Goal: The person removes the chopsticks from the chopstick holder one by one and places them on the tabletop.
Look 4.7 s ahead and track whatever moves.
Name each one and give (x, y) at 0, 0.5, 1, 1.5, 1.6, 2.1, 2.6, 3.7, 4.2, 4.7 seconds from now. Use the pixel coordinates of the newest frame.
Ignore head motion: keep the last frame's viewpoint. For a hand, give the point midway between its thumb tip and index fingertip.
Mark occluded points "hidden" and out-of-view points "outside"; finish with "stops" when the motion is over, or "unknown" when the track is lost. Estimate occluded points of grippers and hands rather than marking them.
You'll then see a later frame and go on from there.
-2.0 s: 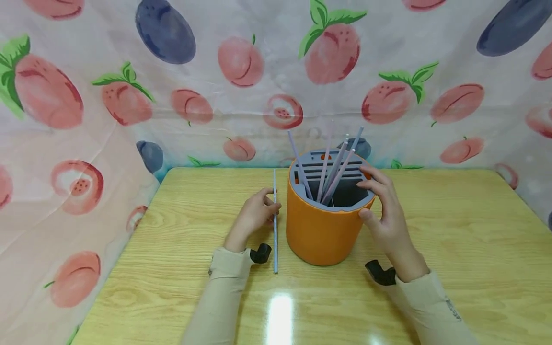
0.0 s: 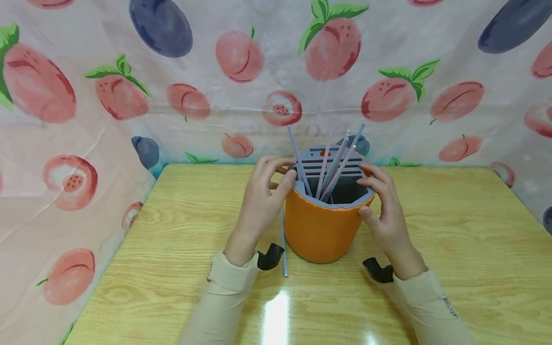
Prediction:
purple straw-like chopstick: (299, 161) (300, 160) (298, 161) (281, 160) (275, 158) (252, 157) (234, 156) (268, 172) (268, 182) (269, 198)
left hand: (297, 169) (308, 179) (307, 183) (295, 172) (289, 169) (251, 152) (228, 147) (272, 161) (273, 168) (272, 174)

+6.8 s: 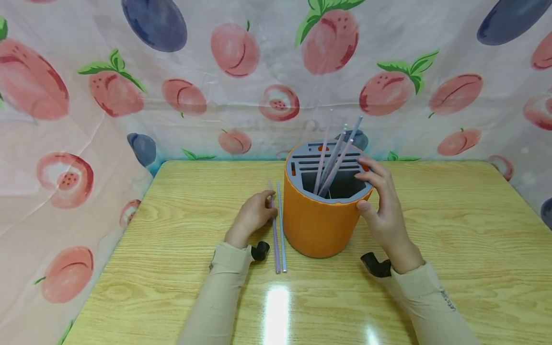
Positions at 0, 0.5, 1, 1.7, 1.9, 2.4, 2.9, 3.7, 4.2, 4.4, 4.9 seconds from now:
pink straw-like chopstick: (322, 157) (322, 157) (322, 157) (322, 157) (322, 157) (322, 157) (333, 163) (317, 157) (288, 155) (277, 154) (238, 152)
left hand: (277, 200) (281, 199) (283, 184) (290, 164) (297, 166) (321, 172) (334, 190) (323, 185) (306, 175) (295, 168) (252, 152)

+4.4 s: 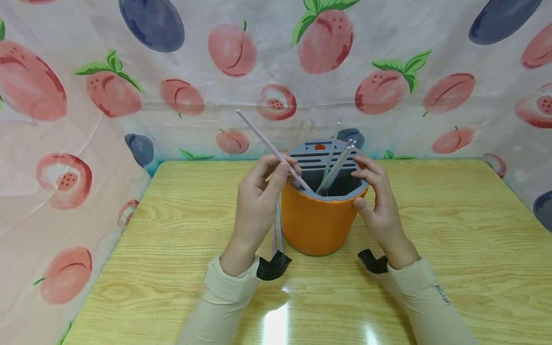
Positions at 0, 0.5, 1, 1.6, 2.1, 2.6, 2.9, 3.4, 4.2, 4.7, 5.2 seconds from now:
pink straw-like chopstick: (275, 151) (236, 150) (213, 149) (246, 152) (257, 171) (259, 186) (260, 190) (263, 199) (271, 224) stops
left hand: (293, 165) (250, 150) (222, 144) (252, 146) (262, 155) (264, 164) (266, 169) (269, 182) (274, 206) (282, 187) (285, 161)

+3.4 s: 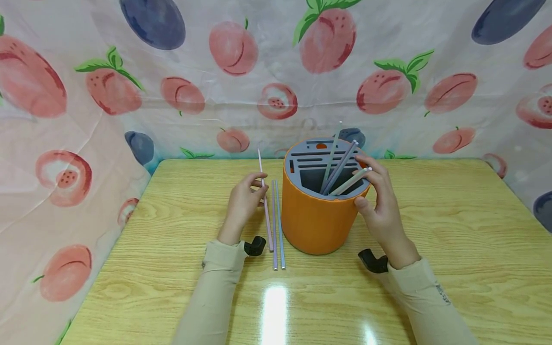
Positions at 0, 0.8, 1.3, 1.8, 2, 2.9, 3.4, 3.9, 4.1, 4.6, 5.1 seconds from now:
pink straw-like chopstick: (265, 199) (273, 224) stops
green straw-like chopstick: (331, 158) (331, 158) (331, 158) (331, 158) (331, 158) (336, 177) (325, 168) (287, 161) (286, 159) (259, 157) (210, 149)
left hand: (269, 181) (275, 204) (283, 186) (287, 160) (296, 163) (335, 194) (327, 186) (301, 168) (298, 166) (262, 151) (202, 142)

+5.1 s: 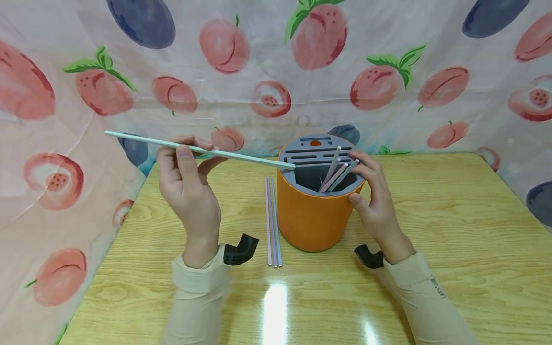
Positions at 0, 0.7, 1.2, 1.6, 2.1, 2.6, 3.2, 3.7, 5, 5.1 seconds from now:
green straw-like chopstick: (200, 149) (191, 150) (240, 175) (249, 191) (258, 211) (262, 220) (265, 222) (263, 233) stops
left hand: (192, 143) (187, 139) (241, 152) (250, 167) (256, 178) (264, 190) (267, 194) (271, 177) (309, 171) (316, 176)

